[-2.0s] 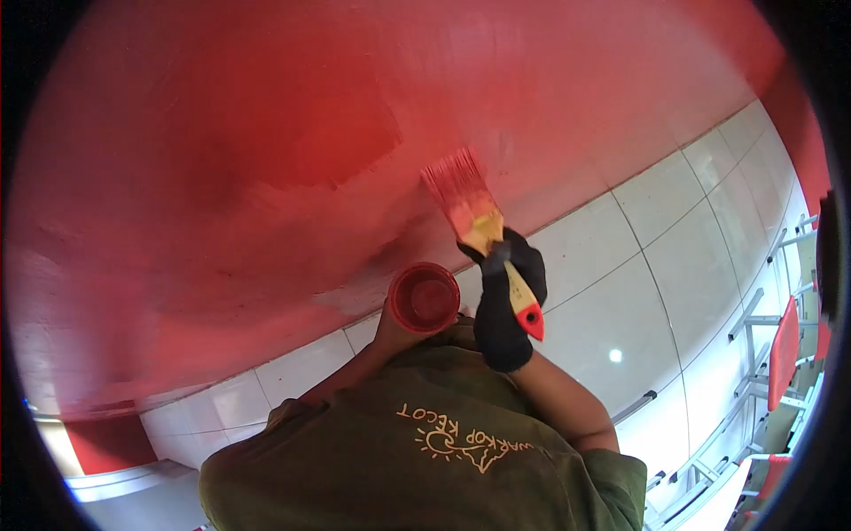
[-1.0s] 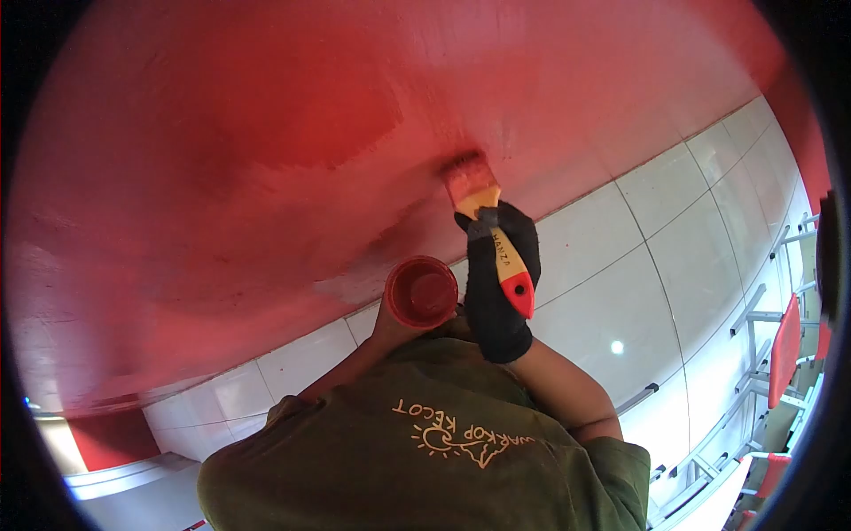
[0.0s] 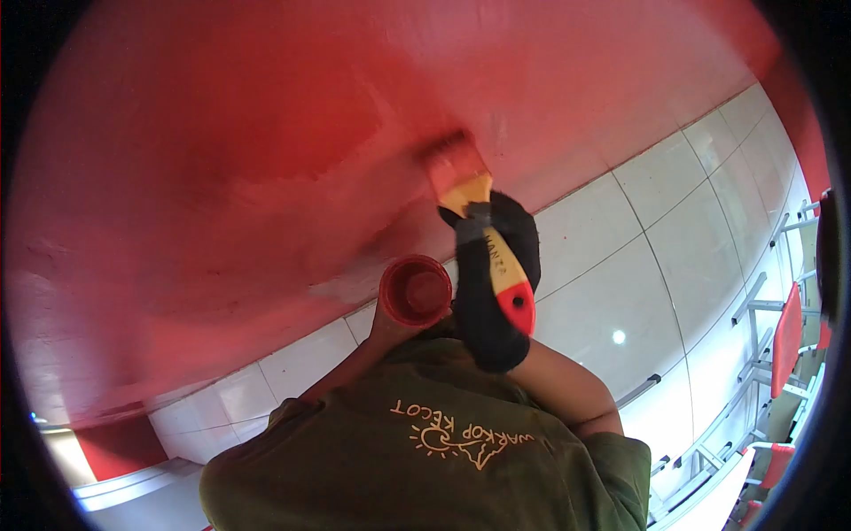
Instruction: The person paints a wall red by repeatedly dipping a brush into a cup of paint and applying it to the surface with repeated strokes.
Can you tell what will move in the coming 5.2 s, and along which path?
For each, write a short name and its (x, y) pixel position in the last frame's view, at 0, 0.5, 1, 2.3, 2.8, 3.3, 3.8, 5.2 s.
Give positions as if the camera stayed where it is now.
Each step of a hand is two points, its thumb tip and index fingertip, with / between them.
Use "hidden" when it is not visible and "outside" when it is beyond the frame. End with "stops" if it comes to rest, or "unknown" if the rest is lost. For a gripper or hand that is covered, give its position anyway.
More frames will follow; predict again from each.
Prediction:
paintbrush with red-tipped wooden handle: (479, 223) (494, 251) (484, 218) (522, 211) (503, 222) (503, 313) (480, 401) (366, 375)
red paint cup: (416, 292) (405, 293) (424, 286) (415, 292) (427, 315) (419, 337) (409, 366) (375, 371)
left hand: (441, 320)/(418, 268) (437, 319)/(415, 271) (436, 322)/(431, 283) (442, 320)/(438, 280) (443, 337)/(438, 301) (437, 361)/(422, 319) (424, 391)/(406, 348) (387, 392)/(364, 350)
right hand: (468, 221)/(473, 205) (492, 257)/(490, 251) (455, 244)/(485, 223) (516, 204)/(513, 196) (513, 232)/(511, 219) (510, 322)/(515, 305) (489, 413)/(494, 386) (356, 379)/(363, 370)

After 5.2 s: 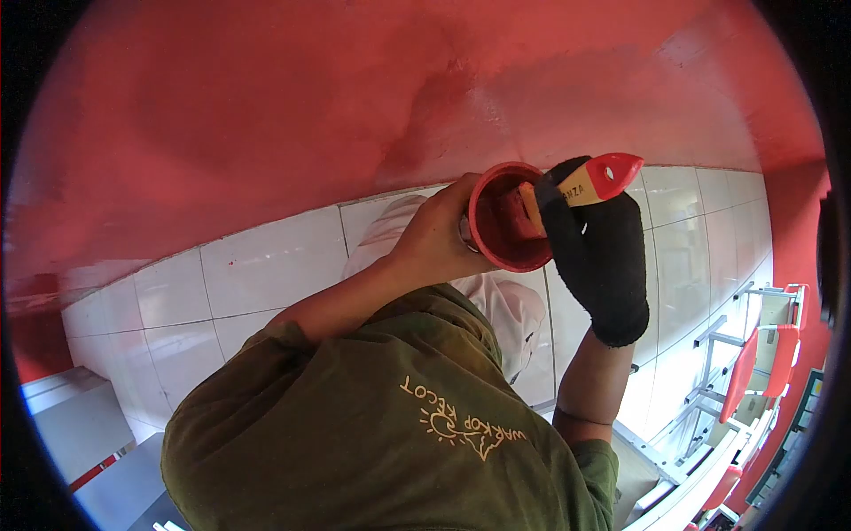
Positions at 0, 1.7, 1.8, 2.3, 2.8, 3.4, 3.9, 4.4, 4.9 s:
paintbrush with red-tipped wooden handle: (565, 192) (652, 154) (660, 148) (675, 117) hidden hidden (650, 127) hidden (640, 123)
red paint cup: (512, 218) (523, 151) (518, 156) (493, 169) (484, 178) (496, 184) (493, 187) (490, 189) (488, 192)
left hand: (516, 260)/(508, 180) (542, 201)/(531, 138) (538, 208)/(526, 148) (516, 216)/(501, 166) (495, 223)/(493, 176) (517, 237)/(505, 177) unknown
right hand: (543, 196)/(548, 189) (645, 162)/(642, 150) (671, 159)/(664, 145) (694, 124)/(683, 115) unknown

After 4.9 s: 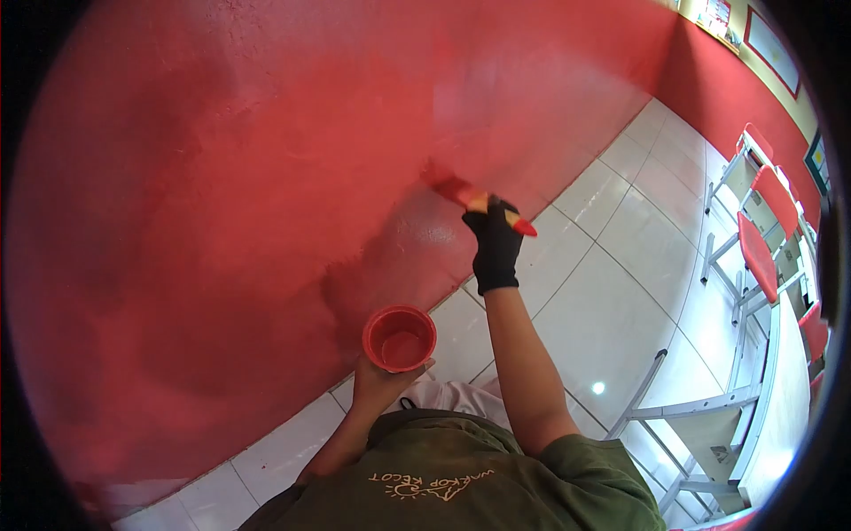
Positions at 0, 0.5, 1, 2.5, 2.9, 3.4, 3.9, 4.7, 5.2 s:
paintbrush with red-tipped wooden handle: (483, 204) (484, 106) (484, 93) (475, 157) (486, 154) (520, 80) (504, 131) (475, 232) (479, 112)
red paint cup: (399, 340) (399, 339) (399, 339) (399, 342) (396, 342) (404, 339) (401, 343) (398, 350) (404, 360)
right hand: (496, 199)/(490, 198) (504, 101)/(486, 95) (505, 92)/(490, 85) (483, 146)/(475, 142) (487, 152)/(483, 149) (529, 67)/(519, 63) (504, 127)/(504, 122) (484, 223)/(476, 224) (449, 117)/(464, 104)

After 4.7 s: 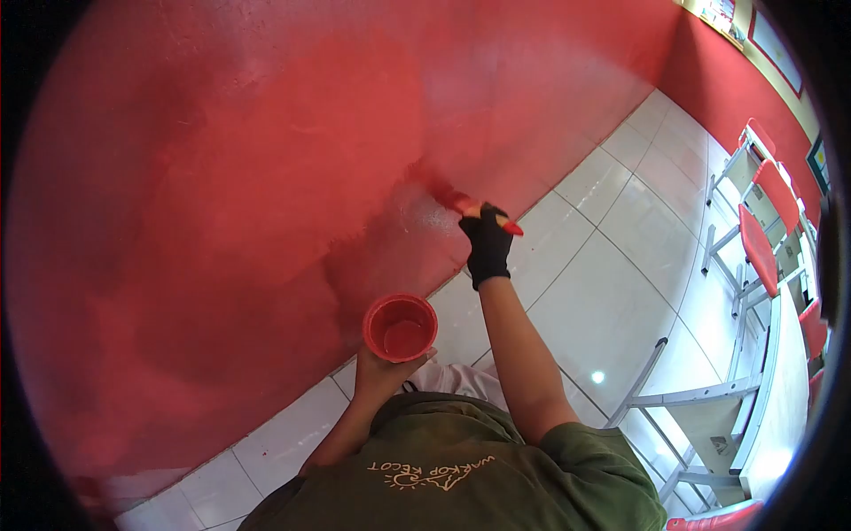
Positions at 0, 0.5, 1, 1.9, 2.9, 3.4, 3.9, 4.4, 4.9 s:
paintbrush with red-tipped wooden handle: (477, 211) (483, 88) (477, 228) (414, 308) (423, 306) (450, 290) (455, 268) (463, 174) (456, 157)
red paint cup: (400, 328) (406, 338) (426, 341) (416, 335) (408, 334) (398, 329) (391, 321) (387, 327) (387, 330)
left hand: (432, 355)/(407, 321) (434, 361)/(399, 320) (441, 366)/(410, 326) (435, 358)/(400, 316) (430, 353)/(394, 316) (433, 344)/(395, 302) (425, 341)/(385, 301) (422, 347)/(389, 314) (422, 349)/(389, 313)
right hand: (486, 202)/(479, 204) (453, 93)/(469, 80) (473, 233)/(481, 219) (404, 315)/(403, 306) (410, 302)/(417, 299) (461, 267)/(456, 276) (455, 271)/(451, 266) (473, 165)/(463, 164) (471, 144)/(461, 138)

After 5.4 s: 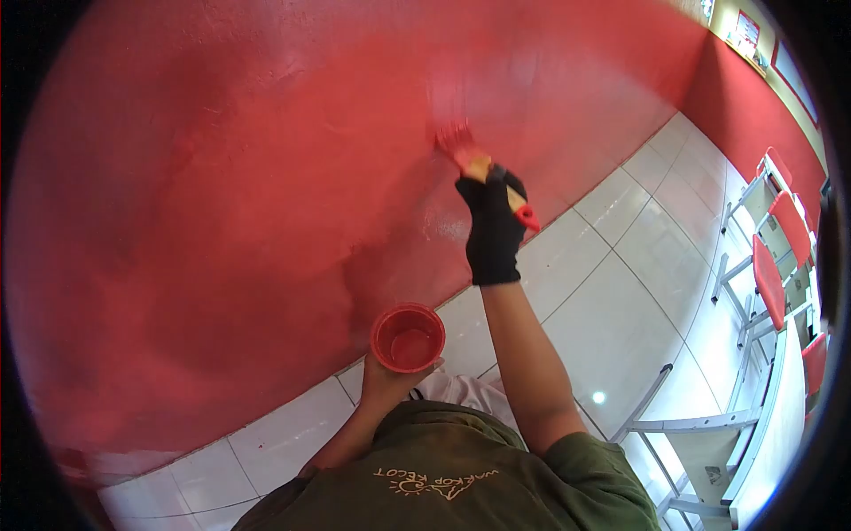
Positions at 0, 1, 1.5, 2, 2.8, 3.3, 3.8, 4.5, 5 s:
paintbrush with red-tipped wooden handle: (487, 175) (485, 221) (496, 206) (525, 78) (483, 180) (486, 138) (467, 232) (467, 237) (504, 72)
right hand: (501, 172)/(492, 167) (498, 220)/(491, 217) (511, 194)/(505, 191) (544, 74)/(531, 65) (499, 178)/(490, 174) (495, 134)/(488, 130) (476, 230)/(473, 228) (475, 237)/(472, 232) (505, 56)/(497, 51)

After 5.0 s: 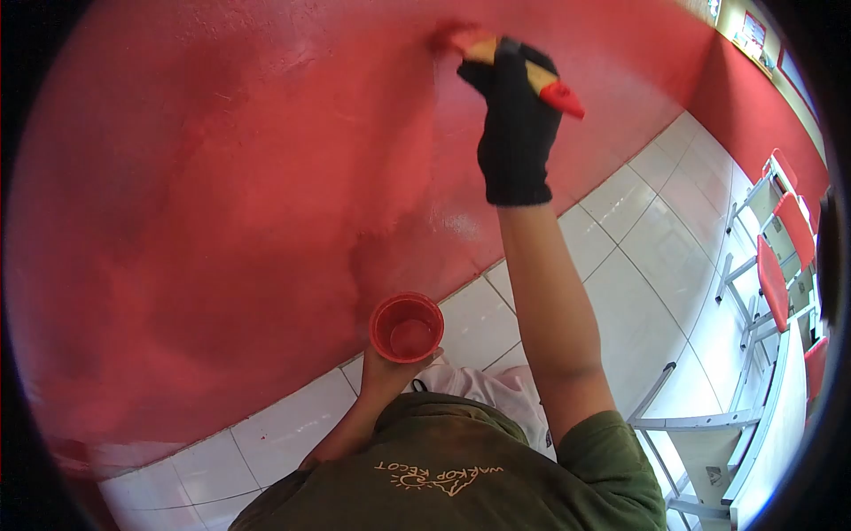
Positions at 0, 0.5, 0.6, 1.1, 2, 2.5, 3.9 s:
paintbrush with red-tipped wooden handle: (512, 64) (492, 119) (483, 173) (509, 156) (512, 276) (527, 304) (442, 350)
red paint cup: (407, 328) (406, 327) (408, 328) (407, 329) (395, 348) (386, 381) (378, 381)
left hand: (440, 353)/(411, 315) (439, 354)/(411, 317) (441, 355)/(414, 317) (439, 356)/(412, 318) (428, 379)/(400, 339) (416, 411)/(387, 368) (404, 397)/(375, 360)
right hand: (513, 48)/(504, 44) (509, 118)/(500, 112) (498, 176)/(492, 170) (516, 146)/(508, 144) (518, 271)/(514, 270) (536, 304)/(530, 296) (446, 349)/(443, 349)

